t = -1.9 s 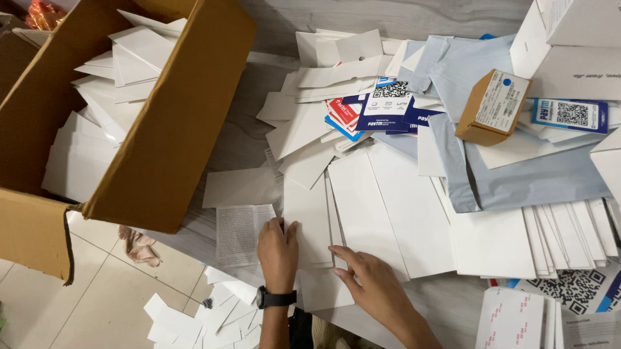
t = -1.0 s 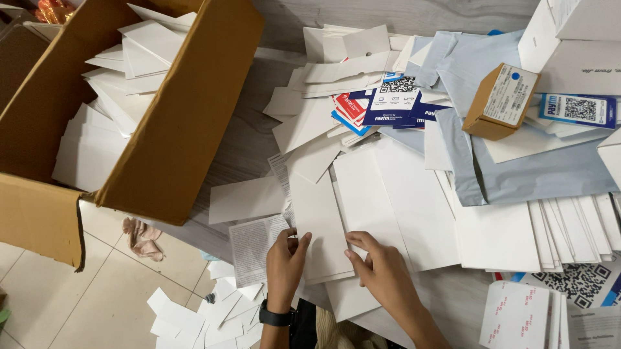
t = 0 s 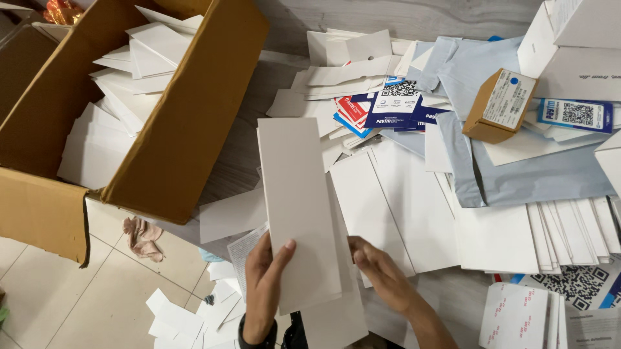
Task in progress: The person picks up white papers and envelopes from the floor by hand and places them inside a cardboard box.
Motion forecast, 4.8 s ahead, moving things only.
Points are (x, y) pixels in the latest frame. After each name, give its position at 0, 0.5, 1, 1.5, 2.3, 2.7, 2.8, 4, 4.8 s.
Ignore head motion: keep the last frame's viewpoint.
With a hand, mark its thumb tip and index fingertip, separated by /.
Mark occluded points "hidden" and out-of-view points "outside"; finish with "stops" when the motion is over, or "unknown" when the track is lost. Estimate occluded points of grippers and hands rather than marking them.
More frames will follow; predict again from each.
stack of long white cards: (299, 215) (301, 220) (316, 224) (350, 190) (168, 24) stops
printed paper leaflets: (244, 252) (244, 252) (244, 252) (244, 252) (244, 252) (281, 242) (281, 246) (304, 237) (320, 208)
single white card: (233, 215) (233, 215) (233, 215) (233, 215) (233, 215) (231, 211) (234, 212) (241, 236) (304, 252)
left hand: (291, 242)/(294, 225) (323, 234)/(311, 209) (326, 234)/(317, 212) (343, 237)/(346, 225) (217, 82)/(208, 80) (283, 211)/(253, 181) (283, 229)/(254, 184) (302, 247)/(281, 182) (303, 227)/(295, 228)
right hand: (354, 253)/(336, 242) (354, 235)/(368, 210) (355, 239)/(354, 225) (379, 226)/(367, 216) (369, 226)/(350, 223) (369, 225)/(351, 225) (367, 225)/(350, 225) (362, 229)/(349, 228) (362, 230)/(352, 225)

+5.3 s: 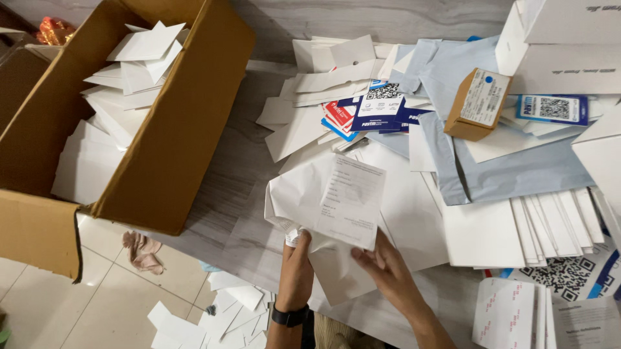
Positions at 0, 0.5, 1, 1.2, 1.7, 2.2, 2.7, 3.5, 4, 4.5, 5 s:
printed paper leaflets: (326, 199) (267, 188) (344, 218) (369, 239) (359, 240) (379, 232) (402, 233) (346, 222) (344, 228) (388, 231) (392, 228)
single white card: (344, 271) (382, 227) (453, 188) (422, 190) (367, 186) (376, 183) (420, 188) (360, 265) (447, 203) (404, 178) (398, 180)
left hand: (302, 231)/(311, 220) (268, 210)/(273, 201) (318, 260)/(317, 241) (329, 273)/(337, 248) (341, 229)/(331, 220) (359, 226)/(338, 200) (350, 233)/(358, 241) (325, 246)/(330, 234) (313, 234)/(307, 210) (353, 241)/(350, 224) (371, 254)/(357, 234)
right hand: (356, 252)/(354, 225) (408, 239)/(402, 235) (464, 237)/(471, 221) (450, 234)/(455, 217) (411, 261)/(409, 230) (397, 261)/(402, 234) (430, 257)/(442, 233) (409, 260)/(395, 251) (441, 244)/(443, 229) (395, 272)/(414, 237) (405, 253)/(414, 238)

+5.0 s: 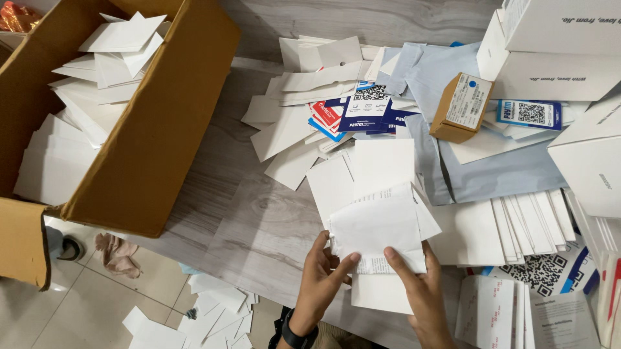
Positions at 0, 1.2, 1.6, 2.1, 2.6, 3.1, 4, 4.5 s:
printed paper leaflets: (380, 229) (82, 54) stops
single white card: (384, 179) (112, 74) stops
stack of white envelopes: (330, 184) (344, 209) (355, 212) (350, 225) (345, 220) (348, 224) (310, 245) (343, 224)
left hand: (357, 253)/(342, 233) (335, 206)/(306, 184) (351, 234)/(327, 214) (338, 235)/(336, 223) (333, 234)/(325, 224) (334, 234)/(322, 226) (300, 244)/(292, 236) (334, 257)/(319, 245)
right hand: (390, 252)/(398, 236) (381, 240)/(397, 214) (371, 251)/(391, 218) (365, 254)/(375, 226) (352, 264)/(375, 230) (378, 256)/(404, 221) (355, 275)/(367, 237) (357, 256)/(360, 226)

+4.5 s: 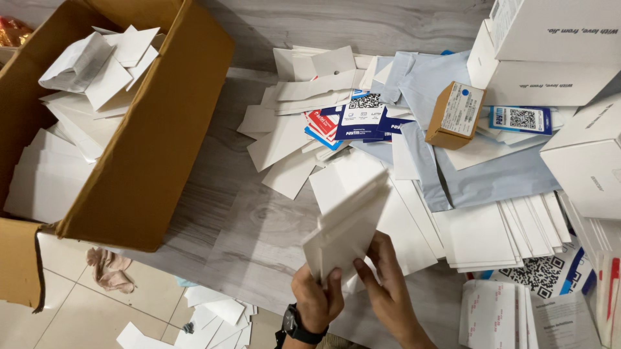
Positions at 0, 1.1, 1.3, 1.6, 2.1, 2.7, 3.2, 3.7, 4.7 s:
stack of white envelopes: (346, 231) (322, 244) (325, 243) (312, 242) (311, 236) (337, 205) (333, 216) (56, 102) (62, 164)
stack of white envelopes: (393, 228) (393, 228) (393, 228) (393, 228) (393, 228) (393, 228) (393, 228) (393, 228) (369, 227)
left hand: (334, 263)/(319, 251) (313, 258)/(292, 238) (306, 255)/(286, 237) (313, 252)/(280, 237) (307, 255)/(286, 240) (315, 257)/(302, 238) (295, 253)/(311, 248) (29, 149)/(63, 153) (331, 238)/(320, 225)
right hand: (356, 262)/(359, 231) (341, 269)/(350, 229) (323, 268)/(323, 242) (323, 271)/(339, 233) (331, 272)/(333, 239) (336, 262)/(336, 241) (362, 252)/(349, 233) (361, 257)/(340, 244) (374, 260)/(395, 226)

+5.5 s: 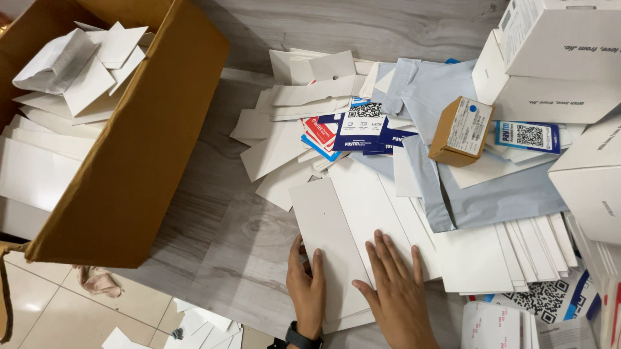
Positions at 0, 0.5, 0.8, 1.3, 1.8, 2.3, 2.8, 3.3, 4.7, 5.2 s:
stack of white envelopes: (338, 247) (334, 248) (339, 252) (336, 258) (330, 247) (328, 270) (325, 267) (329, 269) (339, 243) (329, 276)
left hand: (317, 251)/(301, 236) (311, 252)/(293, 236) (313, 247)/(298, 234) (314, 247)/(299, 235) (294, 251)/(300, 236) (314, 261)/(304, 237) (318, 256)/(306, 240) (317, 252)/(307, 240) (325, 281)/(308, 249) (319, 291)/(303, 261)
right hand: (355, 281)/(373, 242) (369, 277)/(384, 247) (366, 284)/(367, 266) (385, 296)/(358, 280) (336, 309)/(322, 300) (388, 287)/(399, 261) (382, 283)/(392, 264) (375, 300)/(368, 278) (349, 288)/(353, 261) (338, 289)/(339, 266)

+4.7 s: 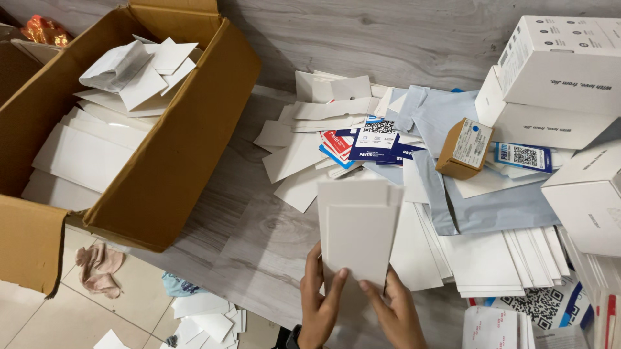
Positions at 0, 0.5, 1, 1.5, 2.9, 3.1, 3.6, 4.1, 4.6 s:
printed paper leaflets: (115, 66) (115, 66) (115, 66) (115, 66) (115, 66) (115, 66) (121, 59) (131, 53) (130, 54)
stack of white envelopes: (359, 233) (348, 263) (358, 261) (364, 231) (92, 153) stops
left hand: (344, 268)/(329, 240) (337, 277)/(322, 252) (343, 274)/(329, 249) (348, 276)/(340, 260) (165, 129)/(182, 132) (167, 95)/(156, 98) (172, 82)/(146, 76) (170, 93)/(156, 85) (189, 68)/(178, 60)
right hand: (363, 281)/(366, 258) (352, 280)/(353, 261) (361, 288)/(366, 259) (366, 277)/(368, 256) (380, 270)/(348, 270) (384, 268)/(353, 270) (381, 269)/(353, 273) (378, 271)/(351, 274) (377, 278)/(352, 279)

